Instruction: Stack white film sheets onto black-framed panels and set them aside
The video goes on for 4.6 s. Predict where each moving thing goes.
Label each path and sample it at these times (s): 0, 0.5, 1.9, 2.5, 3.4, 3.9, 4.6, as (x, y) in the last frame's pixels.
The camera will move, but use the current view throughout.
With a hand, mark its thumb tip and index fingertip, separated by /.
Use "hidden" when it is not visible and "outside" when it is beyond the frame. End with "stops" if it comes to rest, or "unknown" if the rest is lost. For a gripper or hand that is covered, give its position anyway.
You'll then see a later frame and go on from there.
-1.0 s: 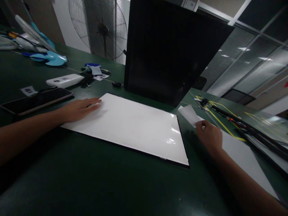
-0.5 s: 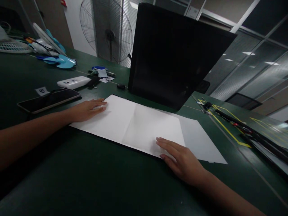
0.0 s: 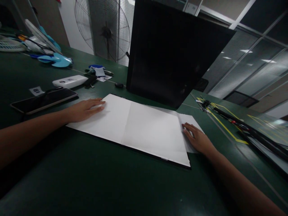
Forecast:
black-framed display panel: (136, 127) (136, 127) (136, 127) (136, 127) (139, 121) (140, 119) (145, 122)
matte white film sheet: (162, 130) (151, 128) (136, 125) (135, 125) (139, 118) (140, 116) (145, 120)
left hand: (102, 108)/(104, 103) (102, 107)/(105, 103) (98, 109)/(104, 103) (101, 107)/(104, 103) (94, 105)/(102, 100) (94, 106)/(104, 100) (99, 111)/(110, 107)
right hand: (184, 130)/(182, 125) (176, 136)/(172, 129) (178, 133)/(175, 128) (163, 171)/(156, 141) (187, 155)/(179, 151) (185, 144)/(181, 142) (186, 140)/(182, 137)

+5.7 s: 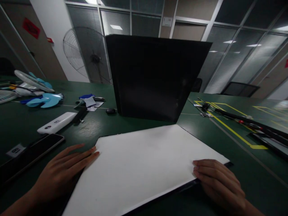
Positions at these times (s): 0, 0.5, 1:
left hand: (79, 179)/(97, 163) (85, 168)/(95, 156) (86, 168)/(97, 157)

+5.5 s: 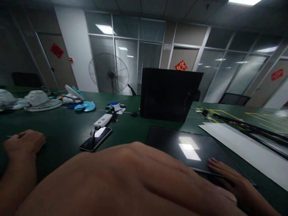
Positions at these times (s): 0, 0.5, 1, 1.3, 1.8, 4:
black-framed display panel: (189, 150) (189, 150) (189, 150) (189, 150) (191, 155) (172, 152)
matte white film sheet: (245, 150) (245, 150) (245, 150) (245, 150) (245, 150) (160, 136)

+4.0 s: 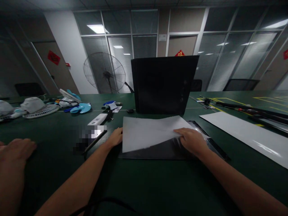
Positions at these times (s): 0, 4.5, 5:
black-framed display panel: (166, 147) (159, 140) (159, 140)
matte white film sheet: (155, 131) (212, 132) (221, 131)
left hand: (130, 133)/(133, 130) (131, 135)/(128, 132) (136, 138)/(128, 134)
right hand: (181, 136)/(174, 131) (201, 120)/(197, 116) (209, 118)/(209, 114)

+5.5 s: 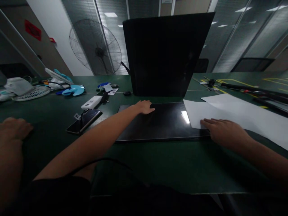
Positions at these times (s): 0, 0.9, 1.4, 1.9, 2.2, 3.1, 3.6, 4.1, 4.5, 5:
matte white film sheet: (223, 117) (223, 118) (204, 119) (158, 118) (150, 119) (153, 119) (154, 120) (152, 117) stops
left hand: (155, 109)/(152, 105) (157, 111)/(153, 103) (138, 123)/(138, 113) (132, 122)/(132, 113) (126, 119)/(124, 118) (130, 119)/(124, 110) (138, 121)/(135, 110) (139, 120)/(136, 108) (151, 145)/(150, 121) unknown
right hand: (211, 129)/(202, 122) (185, 126)/(185, 111) (169, 134)/(172, 118) (133, 110)/(137, 108) (169, 111)/(171, 105) (178, 116)/(179, 105) (169, 114)/(171, 105) (176, 110)/(177, 103) (176, 111)/(178, 103) (175, 108)/(178, 100)

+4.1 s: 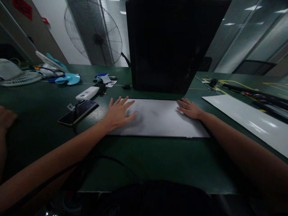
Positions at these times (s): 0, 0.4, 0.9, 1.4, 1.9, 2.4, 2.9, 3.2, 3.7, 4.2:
glossy translucent film sheet: (247, 118) (247, 118) (247, 118) (247, 118) (260, 124) (260, 125) (225, 121) (190, 119) (158, 114) (153, 114)
left hand: (137, 115)/(135, 103) (149, 142)/(150, 117) unknown
right hand: (176, 108)/(177, 100) (177, 109)/(178, 101) (175, 105)/(179, 97) (176, 105)/(178, 96) (218, 107)/(226, 108) (222, 106)/(225, 104) (186, 110)/(189, 109) (158, 121)/(161, 120) (173, 106)/(174, 103) (171, 112)/(173, 104)

